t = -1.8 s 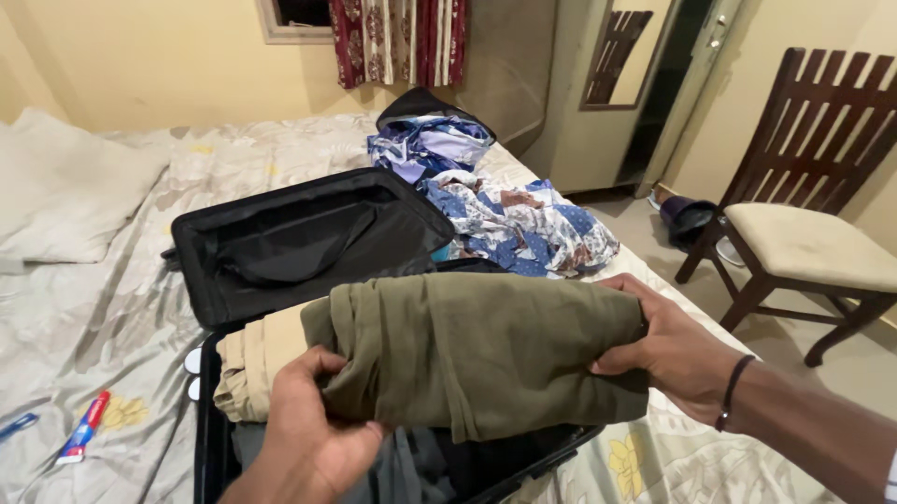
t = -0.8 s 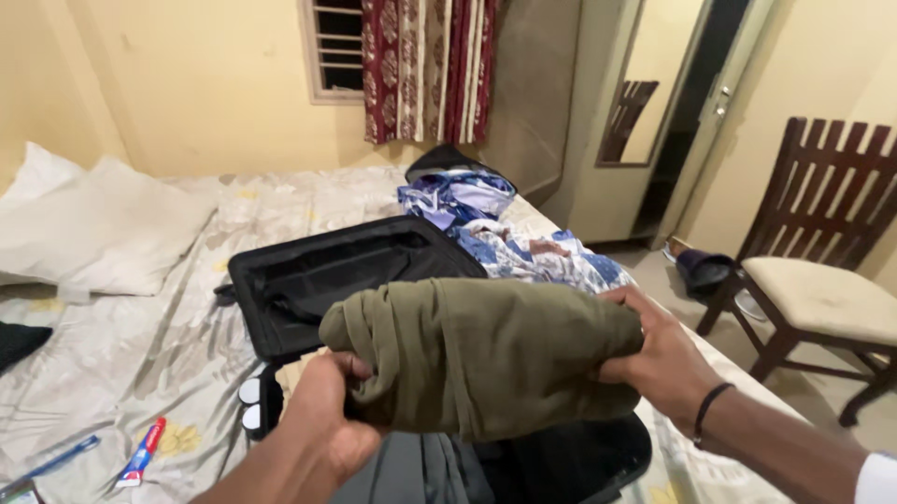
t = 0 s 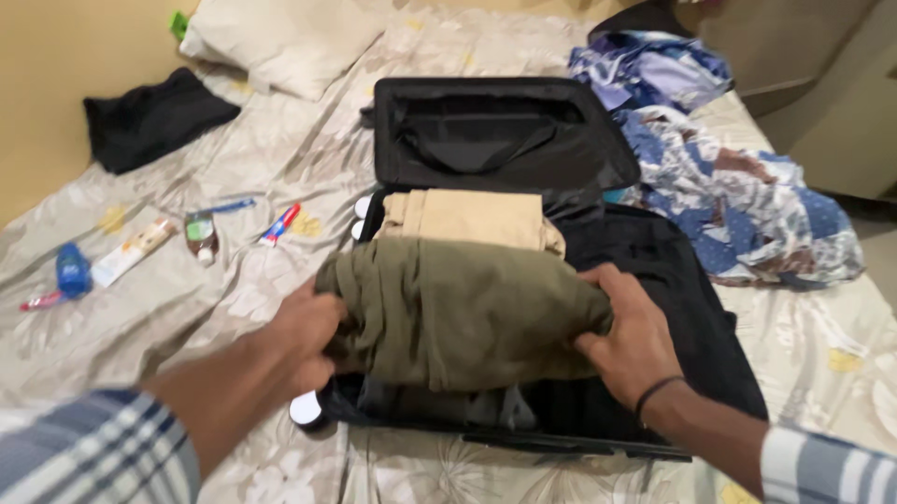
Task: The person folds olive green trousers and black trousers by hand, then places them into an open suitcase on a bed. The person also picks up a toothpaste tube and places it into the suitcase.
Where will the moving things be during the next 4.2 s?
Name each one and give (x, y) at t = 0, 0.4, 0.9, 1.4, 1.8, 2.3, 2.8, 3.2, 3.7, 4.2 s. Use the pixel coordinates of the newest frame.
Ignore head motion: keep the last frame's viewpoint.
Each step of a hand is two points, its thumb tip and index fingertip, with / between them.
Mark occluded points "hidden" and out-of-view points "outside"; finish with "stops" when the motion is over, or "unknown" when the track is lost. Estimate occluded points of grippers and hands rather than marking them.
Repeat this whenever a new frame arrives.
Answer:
olive green trousers: (462, 314) (465, 288) (469, 289) (447, 324) (446, 324) (453, 345) (460, 351) (458, 344) (469, 340) (465, 347)
left hand: (354, 311)/(366, 266) (354, 261)/(393, 259) (394, 255)/(396, 261) (374, 295)/(369, 278) (373, 312)/(353, 302) (429, 373)/(444, 303) (431, 420)/(455, 323) (428, 416)/(455, 321) (431, 414)/(457, 302) (423, 417)/(458, 302)
right hand: (577, 334)/(583, 280) (575, 302)/(582, 261) (573, 304)/(583, 267) (557, 330)/(559, 293) (542, 356)/(546, 303) (494, 342)/(498, 279) (494, 421)/(476, 328) (492, 395)/(478, 322) (520, 411)/(489, 295) (517, 406)/(484, 294)

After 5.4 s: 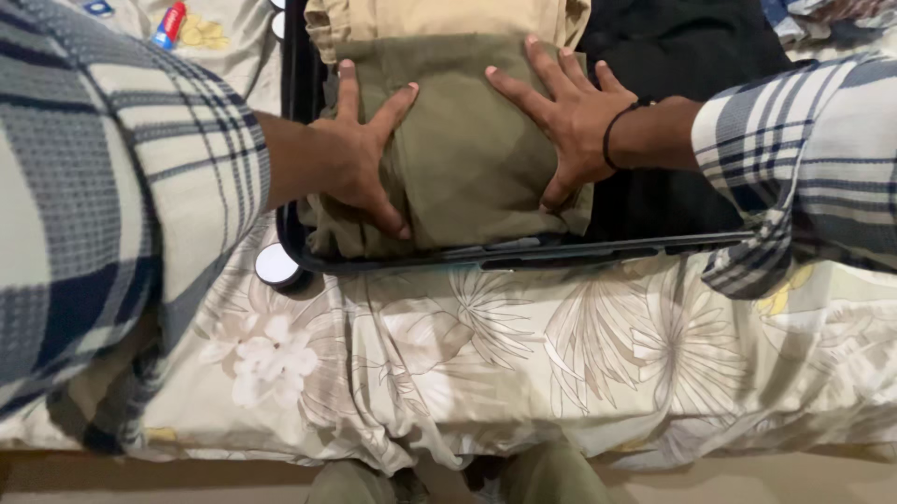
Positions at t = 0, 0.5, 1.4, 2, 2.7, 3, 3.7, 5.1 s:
left hand: (402, 240)/(407, 87) (375, 239)/(390, 90) (343, 131)/outside outside outside outside outside outside
right hand: (555, 213)/(492, 78) (557, 222)/(528, 77) (595, 79)/outside outside outside outside outside outside

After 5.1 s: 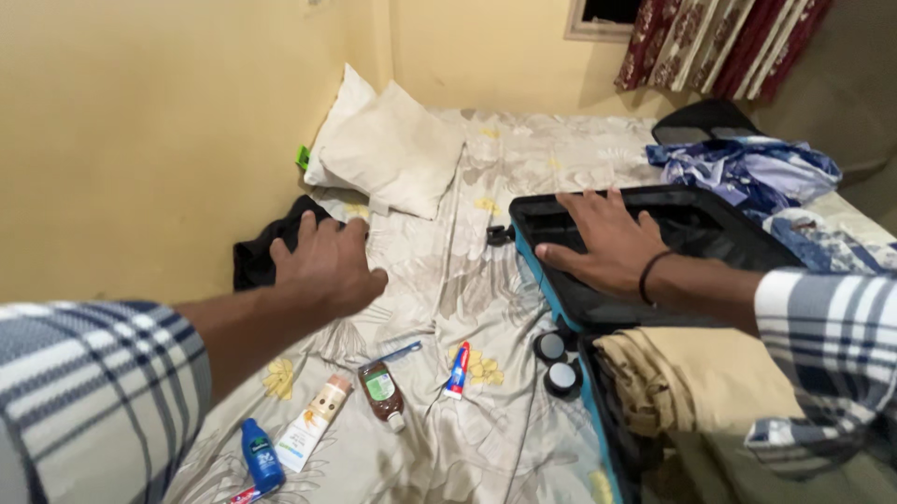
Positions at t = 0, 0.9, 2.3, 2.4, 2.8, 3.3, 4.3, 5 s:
black trousers: (266, 249) (266, 249) (309, 256) (298, 251) (261, 269) (319, 278) (463, 330) (482, 311)
left hand: (380, 279)/(357, 237) (283, 337)/(279, 300) (317, 271)/(313, 279) (319, 273)/(318, 281) (345, 282)/(352, 271) (313, 232)/(308, 232) (343, 282)/(383, 321) (351, 40)/(370, 68)
right hand: (544, 256)/(564, 197) (354, 278)/(393, 231) (351, 296)/(371, 261) (345, 299)/(368, 265) (347, 302)/(340, 238) (384, 225)/(368, 213) (633, 189)/(619, 163) (806, 148)/(768, 135)

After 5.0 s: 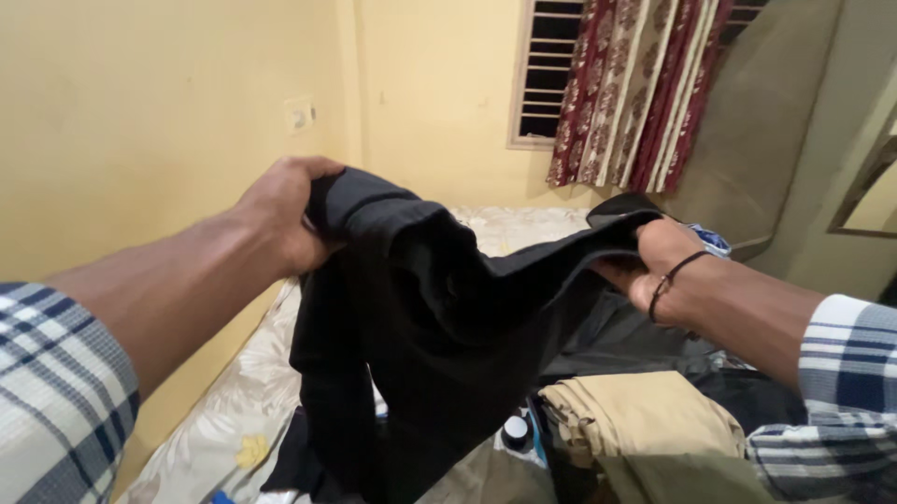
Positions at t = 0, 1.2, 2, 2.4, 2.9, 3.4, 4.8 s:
black trousers: (428, 343) (399, 305) (391, 348) (399, 337) (424, 313) (424, 309) (439, 302)
left hand: (334, 163)/(345, 178) (339, 240)/(290, 183) (283, 237)/(213, 236) (243, 203)/(248, 207) (269, 249)/(252, 239) (289, 233)/(273, 216) (275, 267)/(246, 280)
right hand: (633, 223)/(611, 215) (575, 181)/(545, 195) (589, 262)/(578, 255) (586, 230)/(584, 222) (567, 211)/(563, 220) (556, 246)/(551, 228) (580, 213)/(583, 228)

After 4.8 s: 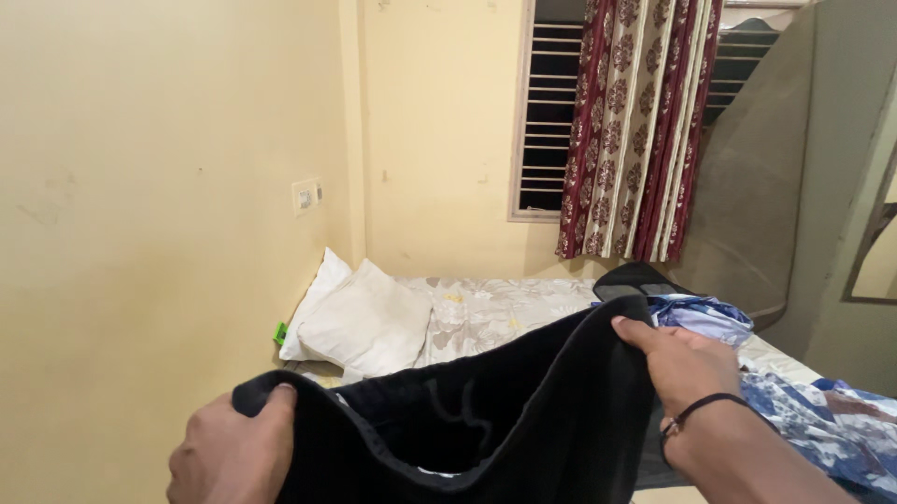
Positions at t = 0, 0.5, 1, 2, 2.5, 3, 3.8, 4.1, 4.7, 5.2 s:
black trousers: (469, 427) (455, 422) (440, 414) (497, 390) (496, 389) (511, 388) (488, 423) (432, 401) (454, 377) (488, 363)
left hand: (285, 390)/(252, 401) (257, 373)/(233, 399) (243, 342)/(256, 361) (350, 324)/(370, 355) (418, 309)/(415, 357) (494, 293)/(497, 312) (476, 314)/(482, 334) (396, 289)/(430, 304) (395, 240)/(431, 269) (414, 338)/(422, 379)
right hand: (620, 322)/(623, 336) (655, 312)/(649, 327) (658, 332)/(638, 336) (618, 290)/(598, 294) (543, 293)/(536, 282) (503, 301)/(488, 298) (467, 364)/(444, 353) (498, 368)/(487, 344) (518, 329)/(486, 344) (544, 273)/(520, 284)

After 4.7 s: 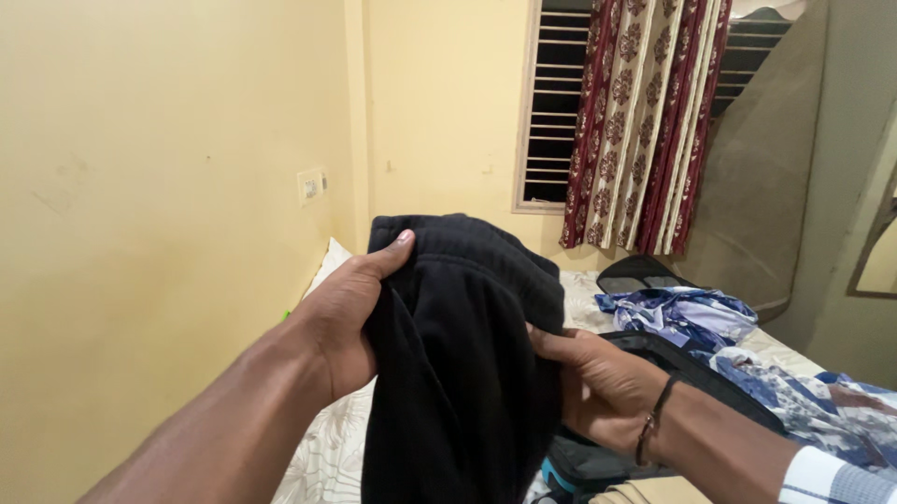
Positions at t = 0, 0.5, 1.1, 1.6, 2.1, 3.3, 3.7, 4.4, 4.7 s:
black trousers: (462, 364) (496, 352) (473, 355) (469, 366) (500, 372) (502, 355) (550, 328) (566, 310) (548, 345)
left hand: (409, 227)/(442, 258) (424, 325)/(430, 366) (376, 226)/(419, 244) (397, 240)/(408, 255) (383, 293)/(395, 286) (467, 258)/(455, 232) (483, 226)/(448, 184) (446, 312)/(460, 308) (410, 363)/(423, 373)
right hand: (526, 319)/(494, 334) (553, 265)/(528, 276) (560, 275)/(521, 302) (542, 295)/(512, 309) (568, 262)/(589, 252) (544, 323)/(531, 256) (562, 228)/(555, 216) (637, 185)/(632, 172) (605, 233)/(596, 218)

